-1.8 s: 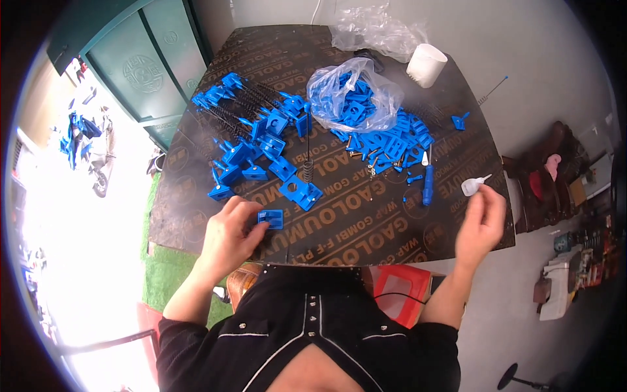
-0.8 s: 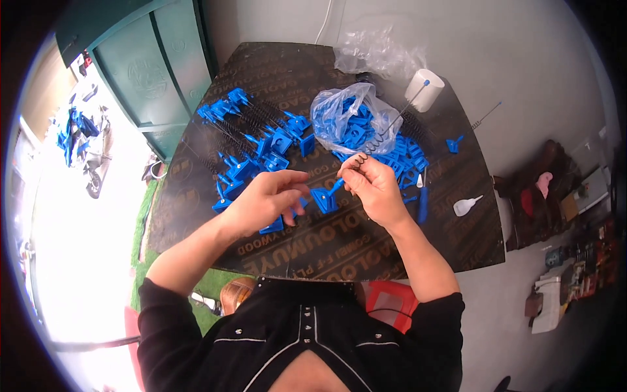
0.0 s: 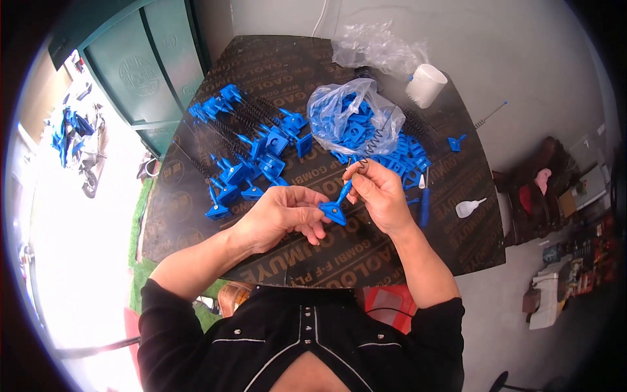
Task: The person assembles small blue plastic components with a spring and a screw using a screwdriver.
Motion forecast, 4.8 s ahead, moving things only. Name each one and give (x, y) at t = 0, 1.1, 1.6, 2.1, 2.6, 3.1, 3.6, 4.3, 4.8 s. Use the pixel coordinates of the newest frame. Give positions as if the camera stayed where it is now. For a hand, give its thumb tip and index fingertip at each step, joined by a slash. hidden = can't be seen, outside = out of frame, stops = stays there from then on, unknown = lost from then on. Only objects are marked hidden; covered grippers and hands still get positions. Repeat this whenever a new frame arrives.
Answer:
blue plastic bracket with stem: (333, 212) (326, 210) (329, 220) (325, 217) (321, 208) (315, 202) (315, 200) (322, 206) (325, 215)
black spring rod with blue tips: (377, 137) (381, 154) (387, 150) (383, 157) (385, 165) (386, 173) (399, 193) (396, 194) (378, 169)
left hand: (321, 213)/(327, 204) (318, 219)/(319, 201) (317, 218)/(331, 217) (316, 217)/(326, 210) (317, 221)/(317, 194) (317, 223)/(307, 186) (314, 221)/(306, 182) (320, 225)/(319, 186) (316, 217)/(324, 199)
right hand: (354, 177)/(346, 178) (349, 180)/(344, 185) (356, 183)/(347, 190) (354, 183)/(346, 191) (352, 183)/(343, 186) (353, 185)/(343, 187) (348, 199)/(344, 193) (341, 203)/(343, 199) (341, 197)/(339, 197)

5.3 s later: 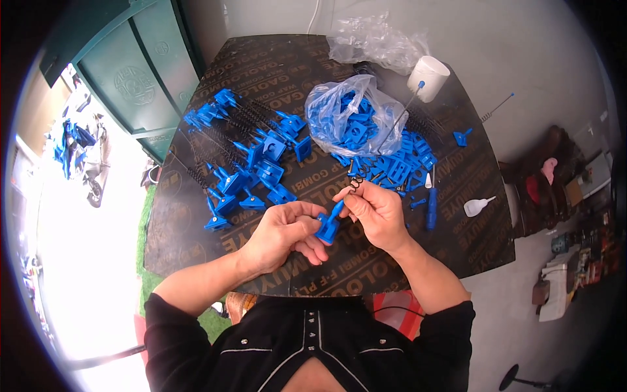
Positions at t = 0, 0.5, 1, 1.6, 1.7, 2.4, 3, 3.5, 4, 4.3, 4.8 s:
blue plastic bracket with stem: (326, 228) (327, 228) (327, 227) (328, 232) (328, 233) (324, 231) (319, 238) stops
black spring rod with blue tips: (370, 164) (369, 160) (372, 159) (386, 167) (385, 167) (383, 170) (379, 177) (385, 172) (384, 173) (383, 172) (378, 171)
left hand: (318, 222)/(325, 217) (321, 224)/(325, 217) (320, 225)/(325, 218) (321, 231)/(325, 222) (320, 232)/(325, 221) (319, 231)/(330, 216) (324, 229)/(327, 228) stops

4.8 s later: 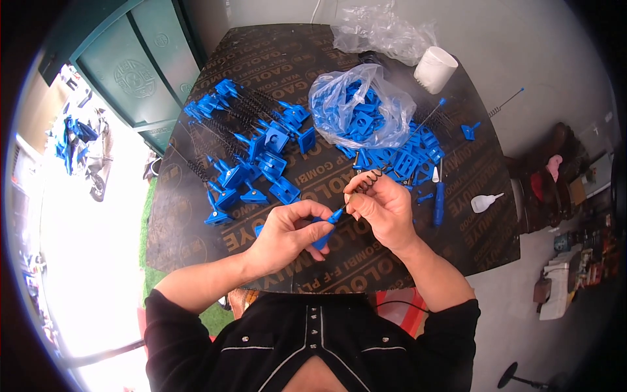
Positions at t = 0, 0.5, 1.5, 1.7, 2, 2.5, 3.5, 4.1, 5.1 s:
blue plastic bracket with stem: (321, 234) (320, 235) (323, 231) (323, 230) (321, 227) (325, 222) (303, 198) (320, 221) (318, 228)
black spring rod with blue tips: (385, 165) (376, 167) (394, 163) (392, 163) (388, 160) (388, 157) (351, 194) (360, 196) (369, 165)
left hand: (328, 227)/(332, 221) (331, 228)/(334, 222) (328, 229)/(333, 222) (326, 229)/(331, 220) (325, 230)/(326, 220) (325, 228)/(323, 219) (304, 199)/(299, 192) (324, 219)/(319, 211) (306, 220)/(314, 203)
right hand: (351, 197)/(348, 192) (342, 202)/(344, 208) (369, 177)/(366, 191) (369, 177)/(365, 192) (371, 176)/(364, 190) (376, 174)/(366, 195) (352, 215)/(357, 223) (360, 201)/(356, 214) (349, 193)/(343, 196)

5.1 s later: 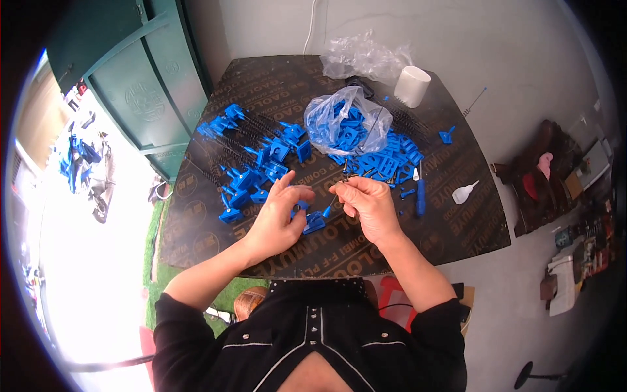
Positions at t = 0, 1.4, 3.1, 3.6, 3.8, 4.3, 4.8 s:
white glue bottle: (463, 194) (463, 194) (463, 194) (463, 194) (462, 193) (399, 152) (359, 170)
blue plastic bracket with stem: (313, 222) (313, 222) (315, 219) (322, 203) (324, 198) (319, 195) (315, 198)
black spring rod with blue tips: (353, 162) (357, 168) (345, 194) (353, 201) stops
left hand: (305, 214)/(311, 199) (332, 212)/(327, 210) (309, 228)/(310, 211) (315, 214)/(316, 194) (320, 208)/(318, 187) (318, 205)/(314, 182) (314, 208)/(312, 187)
right hand: (339, 187)/(335, 190) (347, 176)/(342, 187) (357, 202)/(373, 200) (463, 203)/(479, 198) (455, 198)/(466, 191) (397, 164)/(394, 157) (368, 178)/(353, 173)

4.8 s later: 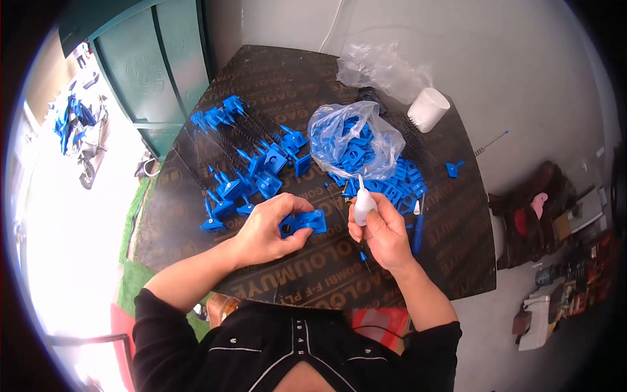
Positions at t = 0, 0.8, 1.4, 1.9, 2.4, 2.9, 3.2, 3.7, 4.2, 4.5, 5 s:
white glue bottle: (364, 205) (365, 220) (365, 221) (366, 223) (368, 224) stops
right hand: (371, 212)/(355, 201) (377, 220)/(368, 211) (375, 224)/(368, 214) (373, 226)/(369, 215) (374, 228)/(373, 215) unknown

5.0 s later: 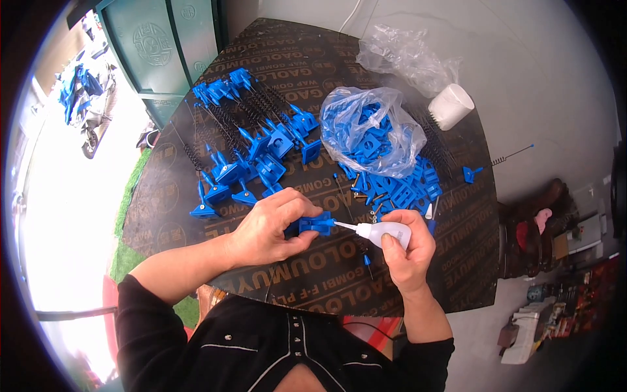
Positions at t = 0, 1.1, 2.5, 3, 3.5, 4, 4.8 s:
white glue bottle: (382, 233) (384, 231) (465, 247) (461, 247) (460, 246) (468, 258) (468, 258)
blue plastic bracket with stem: (315, 223) (318, 228) (324, 216) (336, 214) (344, 210) (329, 199) (317, 207)
left hand: (312, 234)/(316, 215) (315, 238)/(319, 218) (314, 227)/(319, 200) (321, 222)/(325, 199) (332, 219)/(338, 193) (320, 208)/(322, 186) (309, 218)/(308, 194)
right hand: (382, 238)/(387, 220) (385, 237)/(386, 220) (462, 250)/(465, 250) (456, 251)/(462, 256) (454, 259)/(466, 251) (467, 286)/(468, 282) (358, 250)/(372, 249)

